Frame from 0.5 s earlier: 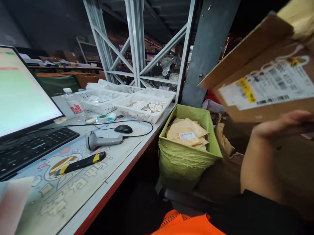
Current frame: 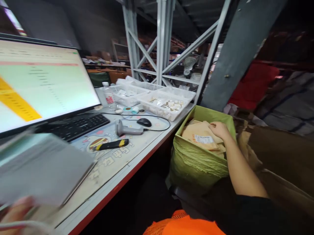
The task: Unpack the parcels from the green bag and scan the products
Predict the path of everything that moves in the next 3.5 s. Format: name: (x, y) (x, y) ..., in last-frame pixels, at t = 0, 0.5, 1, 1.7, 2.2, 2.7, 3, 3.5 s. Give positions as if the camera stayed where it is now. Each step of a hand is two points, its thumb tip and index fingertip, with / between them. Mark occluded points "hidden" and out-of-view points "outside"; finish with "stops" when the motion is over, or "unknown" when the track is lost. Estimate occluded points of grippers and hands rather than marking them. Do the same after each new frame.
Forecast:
light blue and white product box: hidden (54, 165) (35, 168) outside (5, 197) (0, 203) outside outside
gray barcode scanner: (127, 130) (127, 131) (111, 131) (122, 132) (131, 134) stops
right hand: (209, 123)/(210, 122) (135, 130)/(136, 123) (116, 139)/(116, 135) (123, 136)/(123, 129) (143, 125)/(142, 120) stops

